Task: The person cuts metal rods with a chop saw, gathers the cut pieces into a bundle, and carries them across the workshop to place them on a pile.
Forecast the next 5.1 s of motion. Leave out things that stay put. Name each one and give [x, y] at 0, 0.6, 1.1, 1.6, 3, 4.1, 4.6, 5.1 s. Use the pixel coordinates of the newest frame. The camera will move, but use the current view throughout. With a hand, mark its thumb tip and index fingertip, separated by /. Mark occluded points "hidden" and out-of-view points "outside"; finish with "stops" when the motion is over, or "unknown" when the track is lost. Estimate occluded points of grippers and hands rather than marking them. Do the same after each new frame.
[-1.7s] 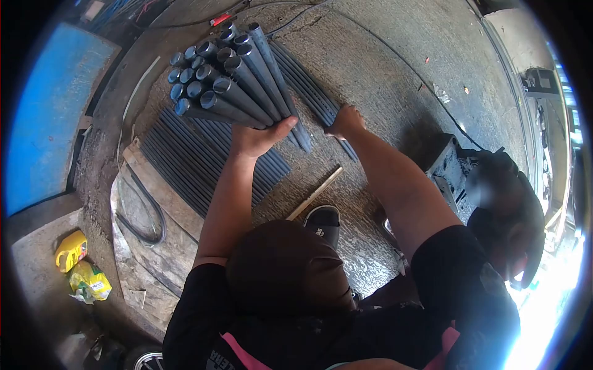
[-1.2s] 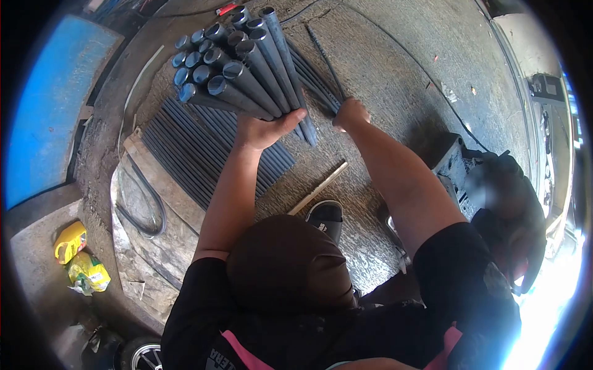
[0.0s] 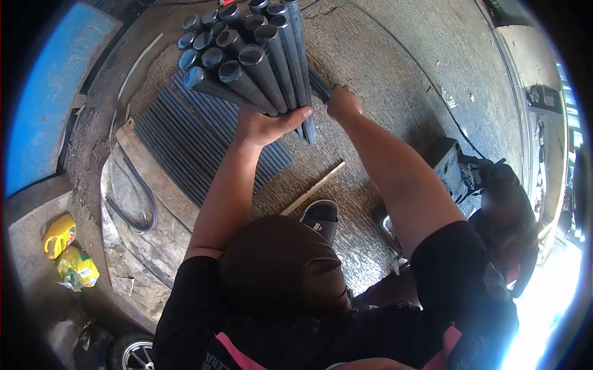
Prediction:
large bundle of cut metal rods: [264, 74] [260, 74] [259, 75] [254, 76] [253, 83] [357, 124] [346, 94] [346, 100]
small bunch of cut metal rods: [322, 90] [316, 87] [319, 89] [317, 95] [363, 77] hidden hidden hidden
left hand: [306, 109]/[301, 87] [303, 111]/[300, 88] [299, 111]/[294, 86] [298, 111]/[294, 89] [297, 113]/[291, 84] [333, 146]/[333, 97] [349, 135]/[333, 86] [351, 148]/[341, 90]
right hand: [328, 104]/[339, 92] [332, 112]/[335, 101] [339, 112]/[339, 101] [339, 119]/[338, 109] [346, 112]/[350, 110] [324, 153]/[320, 103] [327, 142]/[328, 104] [321, 144]/[321, 107]

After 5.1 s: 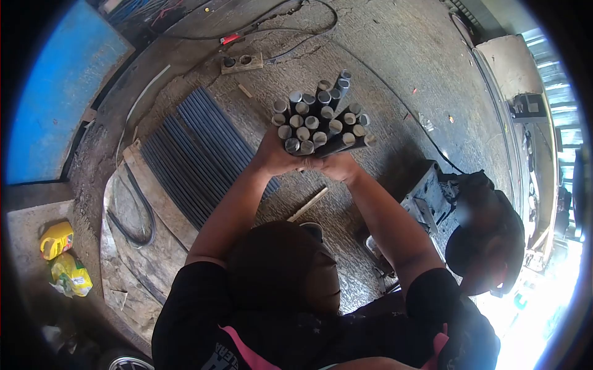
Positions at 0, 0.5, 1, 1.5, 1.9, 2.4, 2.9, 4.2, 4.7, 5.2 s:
large bundle of cut metal rods: [317, 128] [355, 132] [436, 153] hidden hidden hidden hidden hidden hidden hidden
left hand: [319, 164]/[312, 120] [361, 164]/[352, 132] [465, 152]/[452, 128] unknown
right hand: [299, 165]/[298, 135] [326, 172]/[328, 145] [412, 197]/[409, 148] unknown

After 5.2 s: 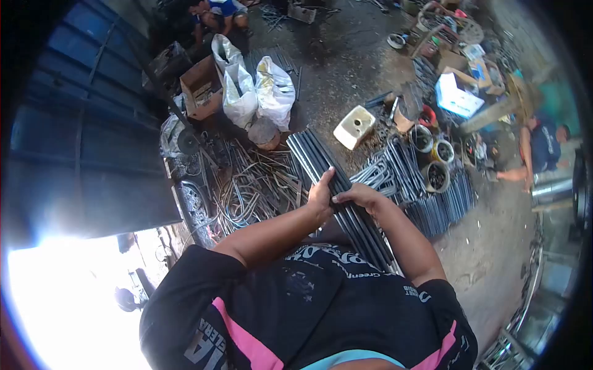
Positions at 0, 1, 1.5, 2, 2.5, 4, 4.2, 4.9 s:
large bundle of cut metal rods: [339, 194] [328, 39] [326, 16] [315, 8] outside [278, 56] stops
left hand: [329, 171]/[338, 175] [318, 29]/[325, 36] [316, 9]/[322, 16] [306, 4]/[311, 9] outside [276, 48]/[277, 54] stops
right hand: [336, 201]/[335, 199] [327, 37]/[328, 43] [325, 13]/[326, 20] [313, 4]/[314, 10] outside/[277, 0] [275, 52]/[275, 57] stops

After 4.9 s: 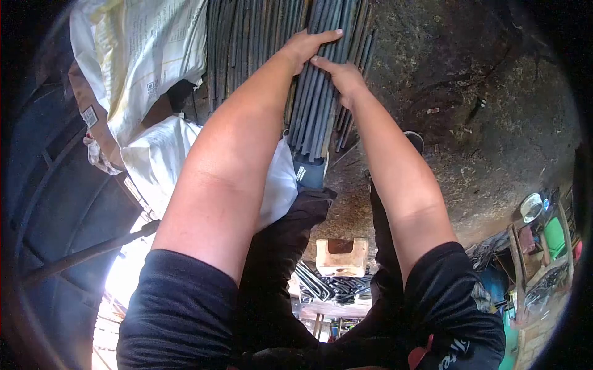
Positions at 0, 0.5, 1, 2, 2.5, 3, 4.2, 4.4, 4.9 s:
large bundle of cut metal rods: [318, 72] [320, 70] [331, 66] [341, 70] [348, 70] [355, 59] [361, 60] [358, 61] [363, 62]
left hand: [344, 36]/[330, 39] [340, 33]/[315, 38] [344, 38]/[307, 33] [353, 45]/[325, 41] [364, 44]/[326, 43] [370, 43]/[335, 48] [378, 59]/[332, 50] [372, 59]/[331, 52] [374, 57]/[330, 54]
right hand: [315, 61]/[316, 65] [313, 59]/[326, 60] [322, 65]/[350, 63] [334, 66]/[352, 67] [338, 66]/[360, 64] [347, 57]/[359, 65] [358, 53]/[363, 59] [356, 54]/[367, 63] [360, 53]/[362, 63]

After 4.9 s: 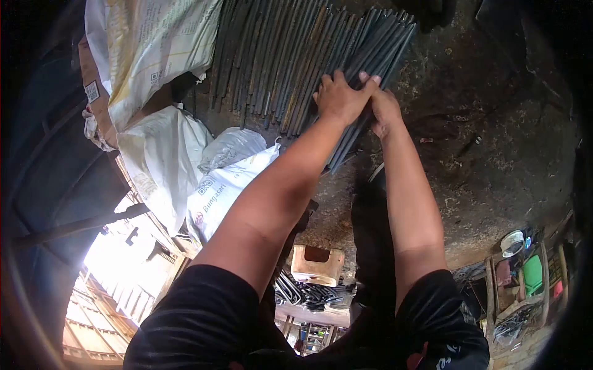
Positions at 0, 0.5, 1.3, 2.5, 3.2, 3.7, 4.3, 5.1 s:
large bundle of cut metal rods: [365, 85] [371, 96] [414, 102] [388, 109] [402, 101] [400, 99] [381, 107] [388, 113]
left hand: [376, 83]/[334, 71] [381, 77]/[352, 79] [422, 91]/[395, 85] [378, 98]/[330, 75] [401, 112]/[392, 99] [389, 91]/[357, 75] [354, 97]/[335, 81] [379, 111]/[378, 91]
right hand: [363, 77]/[364, 84] [373, 87]/[371, 89] [414, 97]/[414, 100] [398, 126]/[418, 99] [404, 132]/[415, 122] [394, 124]/[402, 116] [378, 109]/[401, 110] [403, 86]/[425, 82]

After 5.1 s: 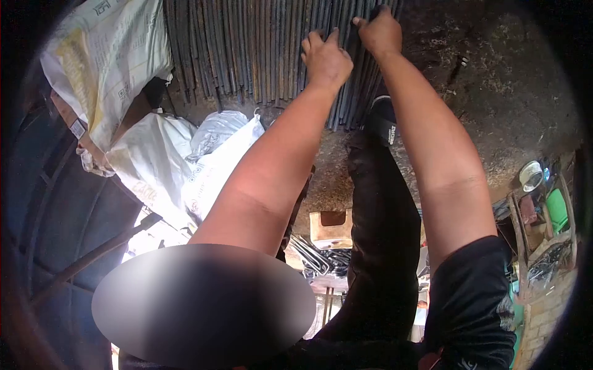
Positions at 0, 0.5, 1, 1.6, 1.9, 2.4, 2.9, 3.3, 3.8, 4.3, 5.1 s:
large bundle of cut metal rods: [350, 51] [354, 21] [354, 21] hidden hidden hidden hidden hidden hidden hidden hidden
left hand: [340, 52]/[333, 33] [334, 139]/[327, 125] outside [259, 354]/[260, 347] [288, 339]/[288, 337] [267, 332]/[268, 331] [281, 317]/[282, 318] [226, 315]/[227, 314] [184, 304]/[184, 304] [150, 288]/[150, 286] [112, 259]/[112, 259]
right hand: [359, 20]/[382, 11] [347, 112]/[354, 108] outside [254, 355]/[256, 352] [267, 343]/[269, 340] [254, 334]/[255, 332] [230, 325]/[231, 323] [219, 319]/[220, 317] [179, 305]/[180, 303] [145, 289]/[146, 288] [107, 259]/[108, 259]

